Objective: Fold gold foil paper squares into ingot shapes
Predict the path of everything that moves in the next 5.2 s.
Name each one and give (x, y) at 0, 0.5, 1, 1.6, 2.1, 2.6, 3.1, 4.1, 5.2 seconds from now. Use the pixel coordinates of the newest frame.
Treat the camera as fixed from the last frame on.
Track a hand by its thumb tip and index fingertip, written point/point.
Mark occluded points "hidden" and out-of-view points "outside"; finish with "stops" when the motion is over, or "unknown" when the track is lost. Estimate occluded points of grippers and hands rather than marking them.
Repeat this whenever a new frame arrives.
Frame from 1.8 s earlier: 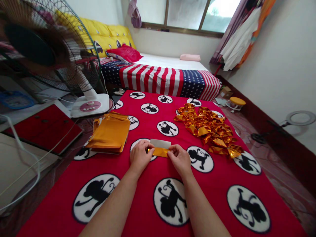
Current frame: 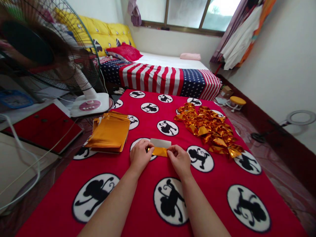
left hand: (152, 148)/(153, 148) (152, 148)/(153, 148) (152, 148)/(153, 148) (152, 148)/(153, 148) (152, 148)/(153, 148) (153, 148)/(153, 148) (154, 149)/(150, 138) (153, 145)/(152, 143) (157, 154)/(159, 154)
right hand: (170, 152)/(168, 151) (170, 152)/(168, 152) (170, 152)/(168, 152) (170, 152)/(169, 152) (170, 152)/(169, 152) (170, 152)/(168, 151) (167, 152)/(169, 146) (165, 153)/(168, 159) (165, 155)/(161, 153)

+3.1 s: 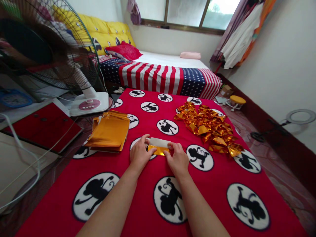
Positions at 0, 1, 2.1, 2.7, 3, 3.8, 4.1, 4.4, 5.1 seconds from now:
left hand: (154, 148)/(150, 137) (153, 144)/(152, 143) (157, 153)/(159, 153) (153, 155)/(159, 150) (156, 154)/(159, 156) (155, 158)/(157, 158) (156, 159)/(158, 159) (157, 159)/(158, 159) (156, 153)/(157, 155)
right hand: (167, 151)/(169, 145) (165, 152)/(168, 158) (165, 154)/(161, 152) (166, 155)/(162, 152) (165, 155)/(161, 153) (162, 157)/(160, 157) stops

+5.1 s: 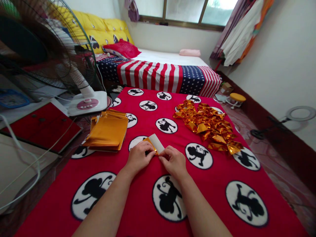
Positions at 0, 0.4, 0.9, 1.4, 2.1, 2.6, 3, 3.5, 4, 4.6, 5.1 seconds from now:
right hand: (161, 157)/(160, 157) (160, 155)/(160, 157) (160, 154)/(161, 157) (161, 154)/(162, 158) (161, 154)/(162, 158) (161, 154)/(162, 158) (161, 154)/(162, 158) (161, 154)/(158, 153) stops

